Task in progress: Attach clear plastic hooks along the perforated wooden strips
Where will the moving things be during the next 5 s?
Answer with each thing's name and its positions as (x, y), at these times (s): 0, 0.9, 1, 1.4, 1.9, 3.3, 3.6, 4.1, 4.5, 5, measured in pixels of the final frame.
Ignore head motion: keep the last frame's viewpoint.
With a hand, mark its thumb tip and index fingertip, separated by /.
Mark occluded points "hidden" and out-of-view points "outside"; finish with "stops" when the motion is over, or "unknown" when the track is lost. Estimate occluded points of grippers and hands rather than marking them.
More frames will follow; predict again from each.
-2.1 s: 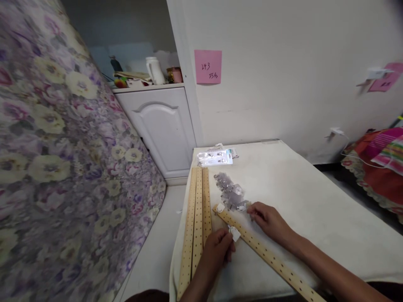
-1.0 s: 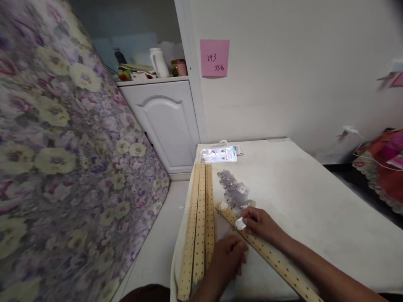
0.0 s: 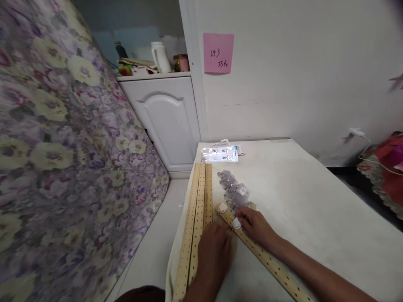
clear adhesive hook: hidden hidden hidden hidden hidden hidden hidden (255, 214) (255, 213) (265, 234)
left hand: (226, 238)/(231, 230) (232, 231)/(235, 232) (232, 231)/(234, 232) (232, 232)/(235, 232) (232, 232)/(235, 233) (230, 234)/(234, 233) (229, 235)/(232, 235) (249, 253)/(250, 256) (250, 258)/(253, 259) (254, 266)/(256, 274)
right hand: (242, 218)/(237, 220) (242, 221)/(237, 218) (242, 221)/(237, 218) (242, 221)/(237, 219) (239, 223)/(236, 218) (243, 219)/(239, 215) (249, 210)/(247, 211) (268, 213)/(266, 215) (257, 209)/(262, 215) (267, 230)/(266, 230)

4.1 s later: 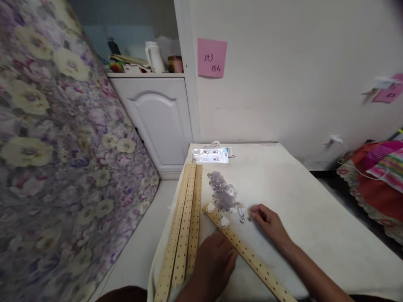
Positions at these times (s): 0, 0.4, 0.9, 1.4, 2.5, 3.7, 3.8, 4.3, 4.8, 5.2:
clear adhesive hook: (242, 215) (241, 213) (249, 233) (244, 237) stops
clear adhesive hook: hidden hidden (247, 215) (247, 215) (247, 215) (247, 215) (247, 215) (247, 215) (247, 213) (257, 220)
left hand: (233, 251)/(234, 255) (234, 256)/(237, 258) (237, 265)/(239, 272) (237, 260)/(240, 253) (235, 252)/(240, 251) (235, 253)/(240, 252) (235, 254)/(240, 252) (233, 254)/(237, 256) (235, 257)/(237, 261) (237, 261)/(240, 265)
right hand: (253, 213)/(252, 215) (244, 209)/(248, 215) (250, 229)/(251, 229) (246, 234)/(249, 238) (245, 239)/(245, 238) (245, 240)/(244, 240) (245, 240)/(244, 239) (251, 235)/(250, 235) (252, 220)/(253, 220) (261, 224)/(264, 228)

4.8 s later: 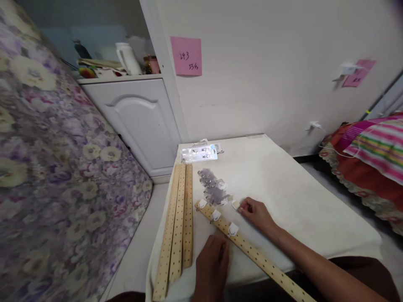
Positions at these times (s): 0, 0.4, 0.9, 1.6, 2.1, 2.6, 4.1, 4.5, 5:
clear adhesive hook: (236, 205) (244, 210) (244, 252) (242, 272) (251, 276) (254, 275) (257, 248) stops
left hand: (226, 246)/(228, 250) (227, 250)/(230, 253) (242, 259)/(241, 247) (245, 272)/(247, 270) (252, 273)/(256, 273) (255, 275)/(258, 272) (255, 264)/(255, 256) (255, 261)/(255, 256) (254, 261)/(255, 256)
right hand: (241, 210)/(242, 211) (248, 213)/(252, 216) (254, 253)/(257, 255) (254, 271)/(262, 284) (253, 282)/(262, 288) (258, 267)/(258, 264) (257, 242)/(256, 242) (258, 247)/(255, 245) (259, 247)/(255, 245)

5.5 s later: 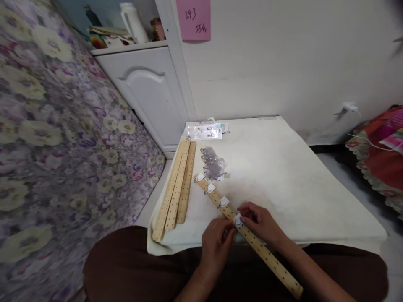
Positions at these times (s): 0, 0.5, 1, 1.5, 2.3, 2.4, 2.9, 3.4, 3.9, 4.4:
clear adhesive hook: (227, 175) (227, 175) (227, 175) (227, 175) (226, 175) (226, 175) (242, 187) (246, 240) (252, 255) (261, 242)
left hand: (233, 230)/(235, 227) (233, 229)/(234, 230) (233, 230)/(233, 231) (233, 229)/(233, 230) (225, 233)/(225, 227) (224, 231)/(226, 227) (223, 229)/(225, 228) (230, 233)/(238, 232) (248, 254)/(241, 251) (254, 266)/(247, 257)
right hand: (242, 218)/(239, 213) (242, 218)/(240, 216) (242, 219)/(239, 213) (242, 218)/(239, 216) (228, 177)/(229, 176) (228, 178)/(230, 178) (245, 190)/(246, 191) (260, 242)/(251, 244) (262, 256)/(257, 246) (263, 239)/(263, 239)

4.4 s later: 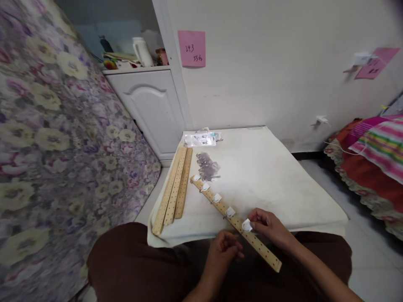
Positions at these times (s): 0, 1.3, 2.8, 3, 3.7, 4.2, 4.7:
left hand: (241, 245)/(236, 241) (241, 228)/(247, 234) (239, 228)/(246, 233) (239, 228)/(246, 233) (239, 228)/(247, 232) (239, 228)/(246, 233) (236, 230)/(245, 235)
right hand: (249, 223)/(249, 224) (249, 224)/(247, 225) (247, 225)/(246, 225) (248, 225)/(247, 227) (248, 226)/(248, 227) (248, 225)/(246, 225) (246, 205)/(246, 208)

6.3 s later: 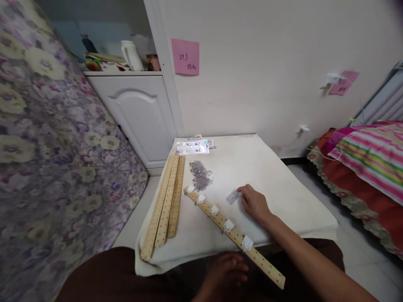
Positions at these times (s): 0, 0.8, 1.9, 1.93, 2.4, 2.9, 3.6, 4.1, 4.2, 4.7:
clear adhesive hook: (239, 192) (257, 209) (275, 261) (275, 261) (274, 262) stops
left hand: (239, 260)/(242, 261) (245, 265)/(248, 262) (271, 277)/(278, 270) (271, 277)/(278, 270) (271, 275)/(277, 271) (272, 275)/(277, 269) (270, 274)/(276, 269) (270, 276)/(274, 270) (268, 276)/(273, 270) (265, 278)/(269, 271)
right hand: (244, 197)/(238, 192) (259, 211)/(255, 205) (278, 260)/(273, 256) (278, 260)/(273, 256) (278, 261)/(272, 256) (278, 259)/(271, 256) (278, 259)/(272, 256) (288, 262)/(282, 263) (288, 267)/(283, 270) (279, 275)/(278, 277)

